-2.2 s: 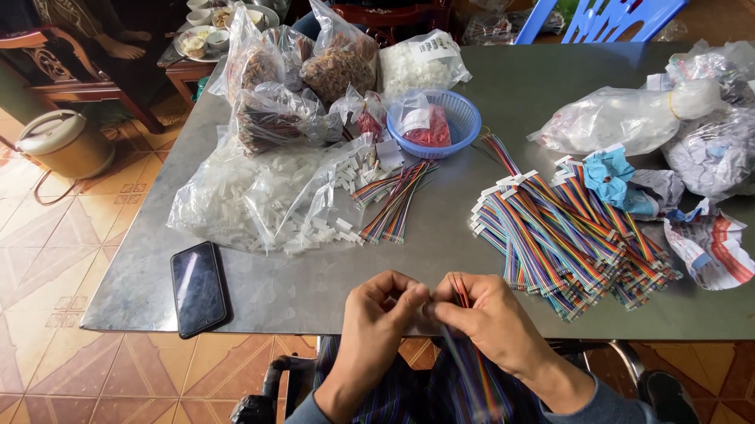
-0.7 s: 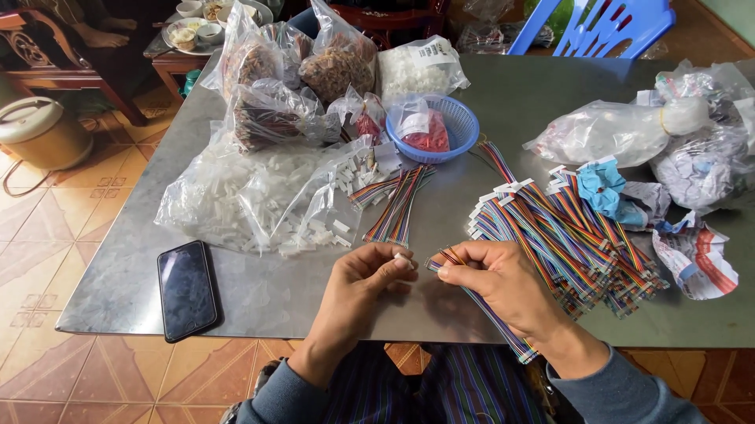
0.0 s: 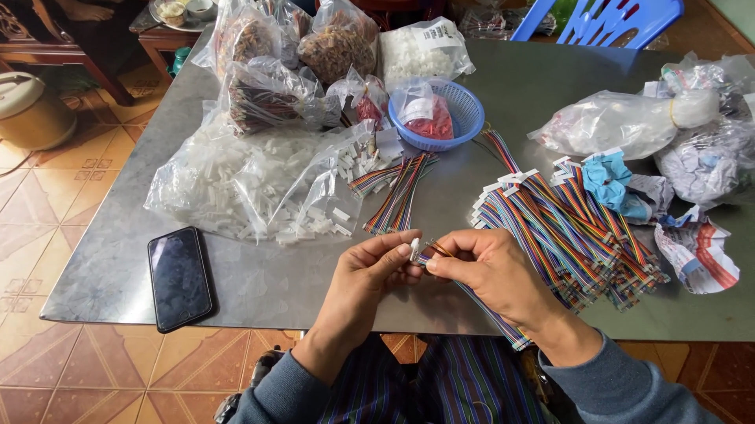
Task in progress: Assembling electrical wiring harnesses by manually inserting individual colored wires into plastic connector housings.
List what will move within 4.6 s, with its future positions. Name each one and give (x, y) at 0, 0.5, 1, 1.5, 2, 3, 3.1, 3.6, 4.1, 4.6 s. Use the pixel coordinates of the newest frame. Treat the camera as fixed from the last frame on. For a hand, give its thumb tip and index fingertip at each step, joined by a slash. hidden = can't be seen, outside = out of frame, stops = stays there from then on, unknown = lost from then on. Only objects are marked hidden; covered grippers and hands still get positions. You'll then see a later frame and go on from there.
rainbow ribbon cable: (478, 299) (481, 299) (490, 311) (491, 309) (488, 304) (480, 296) (478, 296) (461, 312) (468, 270) (442, 250)
white plastic connector housing: (415, 249) (421, 252) (423, 257) (420, 256) (420, 257) (421, 253) (421, 250) (421, 252) (471, 203) (439, 187)
left hand: (410, 248)/(420, 235) (412, 251)/(420, 239) (413, 265)/(418, 245) (410, 267)/(417, 246) (413, 266)/(419, 246) (409, 254)/(419, 248) (416, 252)/(420, 264) (415, 257)/(417, 275) (471, 325)/(464, 337) (446, 309)/(434, 328)
right hand: (427, 263)/(433, 278) (428, 267)/(437, 281) (431, 274)/(439, 281) (425, 270)/(433, 279) (425, 265)/(434, 277) (429, 265)/(425, 271) (425, 265)/(423, 273) (422, 273)/(419, 285) (471, 223)/(450, 232) (437, 299)/(436, 301)

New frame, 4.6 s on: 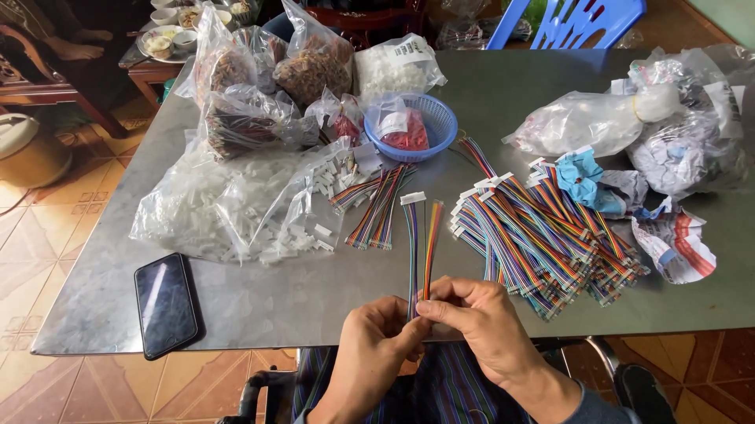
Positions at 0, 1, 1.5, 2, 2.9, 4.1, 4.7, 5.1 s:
rainbow ribbon cable: (420, 259) (448, 344) (442, 334) (433, 324) (456, 319) (451, 321) (457, 328) (462, 325)
white plastic connector housing: (413, 198) (395, 282) hidden hidden (389, 268) (388, 269) (394, 271) (397, 271)
left hand: (428, 317)/(418, 337) (410, 287)/(399, 272) (392, 270)/(392, 289) (390, 269)/(391, 284) (385, 267)/(391, 256) (382, 266)/(389, 260) (392, 277)/(397, 263) (395, 277)/(398, 263)
right hand: (418, 307)/(418, 310) (408, 292)/(422, 303) (400, 287)/(405, 299) (400, 281)/(405, 292) (411, 266)/(405, 269) (400, 270)/(398, 277) (409, 272)/(410, 284) (410, 271)/(411, 283)

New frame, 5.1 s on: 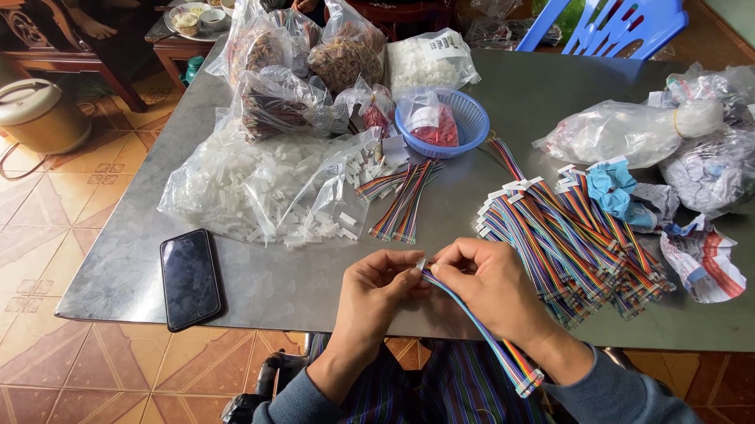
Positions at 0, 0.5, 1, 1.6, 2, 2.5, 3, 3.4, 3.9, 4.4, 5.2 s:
rainbow ribbon cable: (484, 324) (479, 317) (466, 313) (467, 307) (464, 312) (452, 320) (476, 313) (478, 311) hidden hidden hidden
white plastic connector housing: (421, 265) (417, 263) (418, 266) (417, 258) (415, 259) (409, 260) (438, 248) (434, 250) hidden hidden hidden
rainbow ribbon cable: (410, 204) (410, 204) (410, 204) (410, 204) (410, 204) (410, 204) (410, 198) (402, 190) (437, 246) (445, 231) (438, 248)
left hand: (419, 270)/(422, 257) (416, 269)/(421, 256) (417, 268)/(420, 262) (412, 255)/(410, 280) (408, 252)/(404, 283) (401, 252)/(396, 280) (391, 227)/(389, 215) (383, 225)/(393, 216) (435, 295)/(418, 276) (431, 288)/(426, 297) (429, 290)/(424, 299)
right hand: (435, 267)/(435, 278) (430, 268)/(430, 284) (424, 267)/(429, 284) (430, 280)/(424, 280) (424, 286)/(436, 297) (449, 334)/(468, 341) (475, 316)/(487, 329) (475, 315)/(488, 325) (468, 273)/(465, 263) (458, 226)/(442, 260) (440, 281)/(441, 284)

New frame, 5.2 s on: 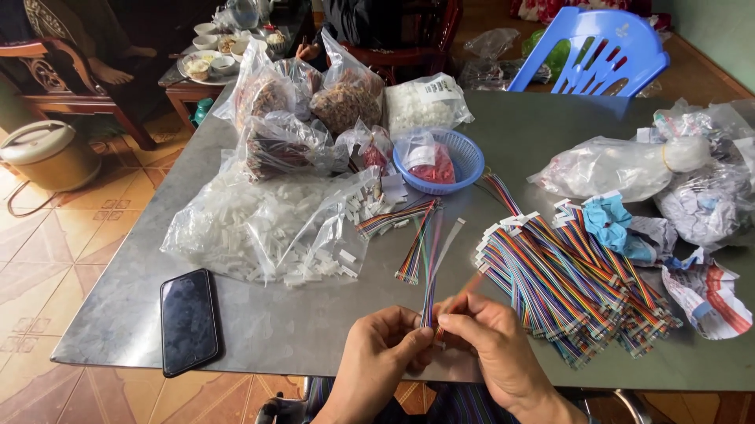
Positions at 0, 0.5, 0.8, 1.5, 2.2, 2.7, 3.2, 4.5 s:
rainbow ribbon cable: (439, 286) (455, 292) (464, 308) (449, 372) (465, 388) (457, 364) (475, 351) (483, 343)
left hand: (431, 329)/(426, 339) (439, 342)/(434, 355) (456, 368)/(441, 376) (426, 317)/(420, 330) (425, 322)/(420, 336) (411, 306)/(411, 320) (344, 263)/(342, 274) (413, 292)/(417, 282)
right hand: (441, 319)/(442, 323) (431, 328)/(433, 329) (452, 285)/(447, 280) (415, 333)/(426, 348) (414, 346)/(440, 355) (413, 320)/(419, 337) (430, 315)/(435, 325) (435, 310)/(435, 318)

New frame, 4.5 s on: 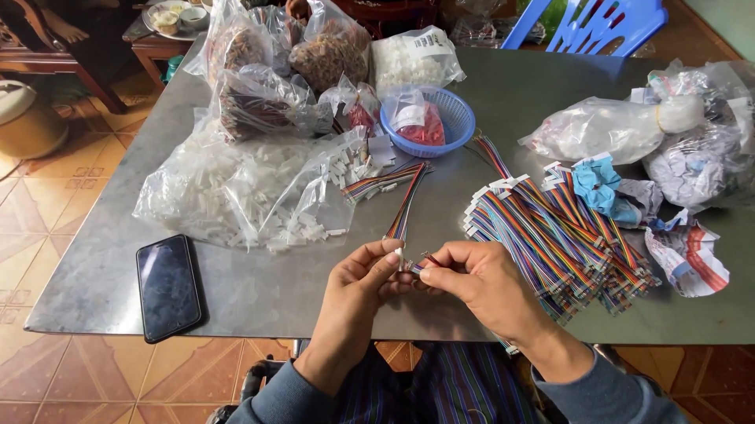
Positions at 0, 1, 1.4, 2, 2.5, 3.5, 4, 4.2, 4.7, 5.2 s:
rainbow ribbon cable: (467, 304) (460, 302) (461, 302) (464, 301) (466, 302) (464, 306) (465, 309) (462, 307) (453, 309) (450, 314)
left hand: (398, 255)/(402, 245) (395, 254)/(405, 247) (398, 256)/(408, 249) (396, 270)/(406, 253) (398, 271)/(410, 258) (399, 271)/(411, 258) (400, 269)/(411, 257) (404, 262)/(408, 277) (407, 258)/(415, 275) (408, 261)/(407, 280)

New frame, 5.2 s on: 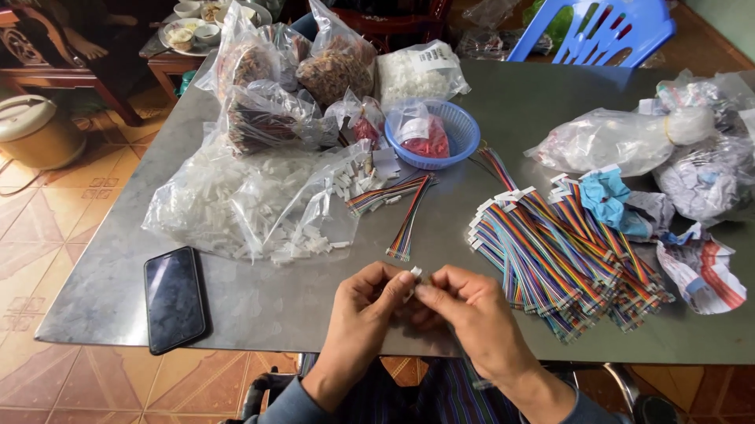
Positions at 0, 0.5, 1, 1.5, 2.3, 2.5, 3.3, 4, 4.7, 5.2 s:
rainbow ribbon cable: (454, 330) (431, 272) (441, 276) (452, 284) (451, 361) (448, 347) (471, 335) (468, 340) (476, 347) (471, 335)
white plastic connector housing: (415, 273) (415, 208) (439, 206) (452, 215) hidden hidden (404, 287) (405, 285) (413, 286) (411, 281)
left hand: (412, 275)/(410, 294) (444, 335)/(440, 347) (442, 332)/(436, 343) (460, 349)/(440, 359) (414, 295)/(408, 305) (404, 283)/(398, 298) (405, 289)/(410, 284) (400, 280)/(408, 273) (409, 286)/(416, 277) (410, 288)/(410, 276)
right hand: (414, 289)/(416, 303) (437, 293)/(417, 299) (434, 321)/(444, 326) (459, 242)/(460, 246) (407, 313)/(426, 325) (412, 300)/(415, 309) (434, 277)/(430, 285) (421, 289)/(420, 299) stops

